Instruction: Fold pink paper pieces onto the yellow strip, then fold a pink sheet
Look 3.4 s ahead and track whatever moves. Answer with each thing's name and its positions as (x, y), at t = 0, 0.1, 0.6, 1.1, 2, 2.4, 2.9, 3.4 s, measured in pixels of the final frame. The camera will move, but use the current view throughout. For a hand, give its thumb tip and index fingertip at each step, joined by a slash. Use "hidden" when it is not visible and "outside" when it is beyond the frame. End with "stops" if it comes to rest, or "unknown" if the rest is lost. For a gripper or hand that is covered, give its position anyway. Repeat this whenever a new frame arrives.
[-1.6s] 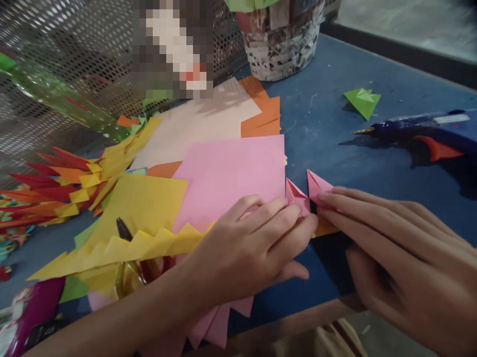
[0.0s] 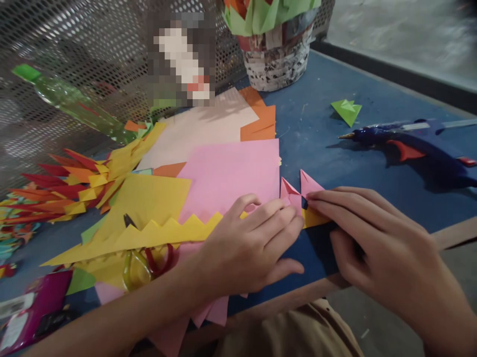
yellow zigzag paper strip with pink folded pieces: (190, 230) (186, 235) (138, 281) (163, 252) (92, 330) (161, 265) (166, 179) (219, 139)
left hand: (305, 266)/(301, 217) (306, 264)/(300, 216) (305, 300)/(301, 238) outside/(193, 327) (126, 305)/(137, 277) (126, 240)/(144, 227) (141, 189)/(126, 174) unknown
right hand: (334, 225)/(309, 202) (335, 224)/(309, 200) (337, 222)/(309, 206) (297, 205)/(296, 193) (282, 223)/(271, 208) (256, 223)/(244, 220) (256, 167)/(250, 154) (263, 146)/(262, 128)

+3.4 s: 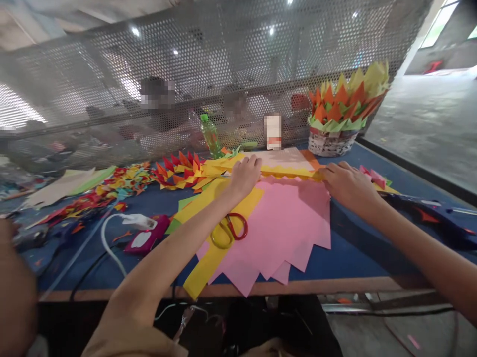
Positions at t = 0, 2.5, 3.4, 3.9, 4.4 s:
yellow zigzag paper strip with pink folded pieces: (292, 173) (309, 180) stops
stack of pink paper sheets: (272, 226) (296, 214) (286, 233) (288, 229) (294, 193)

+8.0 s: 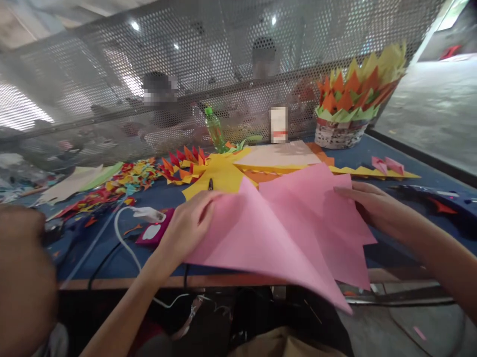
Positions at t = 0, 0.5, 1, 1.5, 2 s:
stack of pink paper sheets: (287, 223) (295, 216) (339, 145) (326, 180) (333, 169)
left hand: (214, 206)/(225, 199) (233, 197)/(241, 194) (241, 170)/(232, 160) (245, 184)/(240, 176) (249, 187)/(244, 183)
right hand: (332, 186)/(327, 188) (327, 186)/(318, 194) (377, 149)/(386, 133) (366, 164)/(370, 157) (378, 162)/(377, 151)

